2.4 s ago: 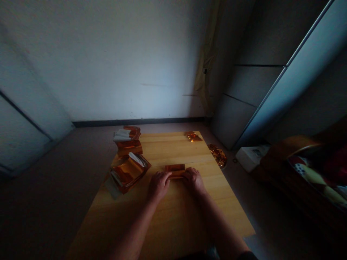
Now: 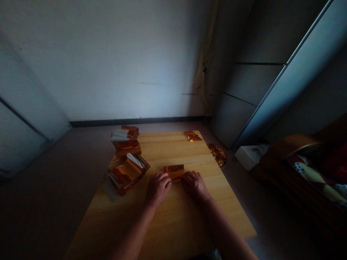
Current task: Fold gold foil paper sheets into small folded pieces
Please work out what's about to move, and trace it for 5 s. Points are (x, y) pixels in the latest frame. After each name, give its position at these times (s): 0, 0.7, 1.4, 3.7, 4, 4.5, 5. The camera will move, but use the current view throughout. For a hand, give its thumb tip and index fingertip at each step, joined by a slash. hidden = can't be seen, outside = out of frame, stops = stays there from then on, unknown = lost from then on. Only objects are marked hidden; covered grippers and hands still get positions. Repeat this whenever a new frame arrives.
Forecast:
gold foil paper sheet: (175, 173) (174, 172) (173, 173) (172, 176) (171, 174) (176, 178) (176, 181)
left hand: (169, 181)/(172, 181) (167, 180)/(171, 179) (163, 178)/(168, 178) (163, 168)/(158, 164) (170, 172)/(172, 177) (173, 177)/(173, 176) (172, 184)/(171, 181)
right hand: (183, 181)/(180, 178) (182, 180)/(180, 177) (181, 177)/(179, 178) (184, 175)/(178, 175) (186, 172)/(180, 170) (183, 181)/(180, 177) (183, 179)/(185, 180)

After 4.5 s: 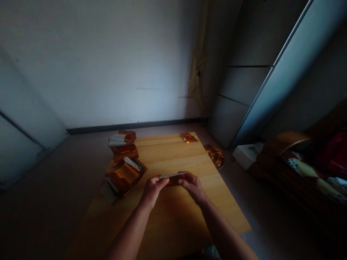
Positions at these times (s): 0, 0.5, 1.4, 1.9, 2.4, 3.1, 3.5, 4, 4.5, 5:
left hand: (170, 178)/(170, 177) (169, 184)/(168, 182) (165, 176)/(167, 176) (167, 174)/(167, 170) (168, 176)/(168, 177) (167, 183)/(170, 177) (165, 184)/(169, 177) (163, 185)/(169, 177) (163, 179)/(166, 177) (163, 176)/(165, 172)
right hand: (180, 181)/(177, 177) (179, 179)/(181, 181) (179, 173)/(181, 178) (176, 169)/(178, 173) (177, 170)/(178, 169) (174, 180)/(177, 174) (177, 181)/(178, 174) (183, 175)/(180, 170) (178, 175)/(176, 175) (178, 174)/(177, 169)

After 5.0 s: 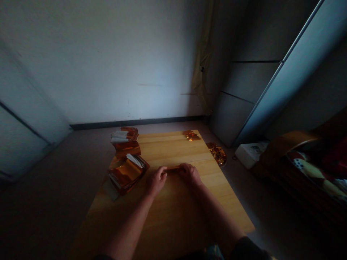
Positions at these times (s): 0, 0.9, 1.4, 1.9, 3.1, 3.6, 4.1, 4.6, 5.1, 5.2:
left hand: (165, 174)/(167, 170) (163, 173)/(167, 167) (166, 174)/(169, 174) (165, 175)/(169, 174) (163, 174)/(168, 171) (164, 176)/(167, 171) (167, 179)/(170, 179) (167, 177)/(169, 173) (166, 176)/(168, 168) (166, 177)/(168, 172)
right hand: (180, 172)/(179, 166) (180, 168)/(180, 167) (183, 167)/(181, 168) (181, 171)/(181, 169) (179, 168)/(176, 167) (182, 172)/(178, 169) (184, 175)/(182, 176) (180, 171)/(177, 164) (182, 173)/(179, 173) (182, 174)/(179, 174)

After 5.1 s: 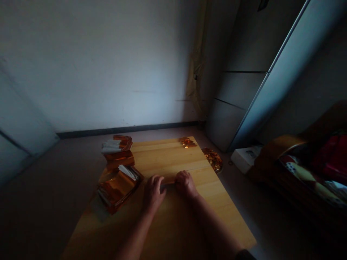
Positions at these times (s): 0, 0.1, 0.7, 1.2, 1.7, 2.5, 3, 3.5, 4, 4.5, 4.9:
left hand: (162, 187)/(164, 179) (162, 187)/(164, 182) (163, 187)/(164, 177) (163, 187)/(164, 182) (163, 187)/(163, 179) (166, 191)/(167, 188) (167, 187)/(168, 185) (164, 184)/(166, 181) (161, 187)/(165, 185) (160, 186)/(162, 186) (162, 188)/(165, 189)
right hand: (179, 182)/(175, 183) (179, 183)/(175, 184) (179, 180)/(177, 181) (177, 182)/(177, 183) (178, 182)/(178, 185) (175, 191)/(175, 187) (177, 187)/(176, 186) (178, 179)/(176, 179) (180, 182)/(178, 183) (175, 197)/(174, 197) (177, 189)/(177, 189)

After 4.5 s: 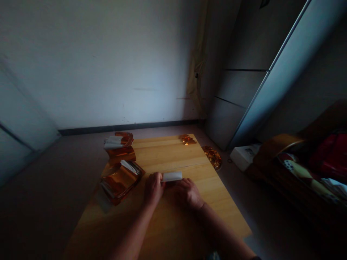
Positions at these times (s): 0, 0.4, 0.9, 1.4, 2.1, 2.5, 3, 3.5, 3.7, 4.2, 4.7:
left hand: (160, 181)/(162, 181) (162, 183)/(165, 184) (167, 185)/(169, 185) (165, 180)/(163, 184) (164, 180)/(162, 182) (164, 180)/(163, 181) (164, 181)/(162, 182) (162, 181)/(163, 182) (162, 182)/(166, 179) (162, 182)/(164, 172) (162, 183)/(165, 173)
right hand: (175, 191)/(174, 191) (177, 185)/(176, 184) (179, 183)/(177, 181) (180, 177)/(181, 179) (183, 176)/(182, 175) (179, 177)/(176, 179) (170, 181)/(176, 178) (183, 177)/(179, 175) (181, 178)/(177, 176) (182, 179)/(179, 175) (175, 182)/(177, 179)

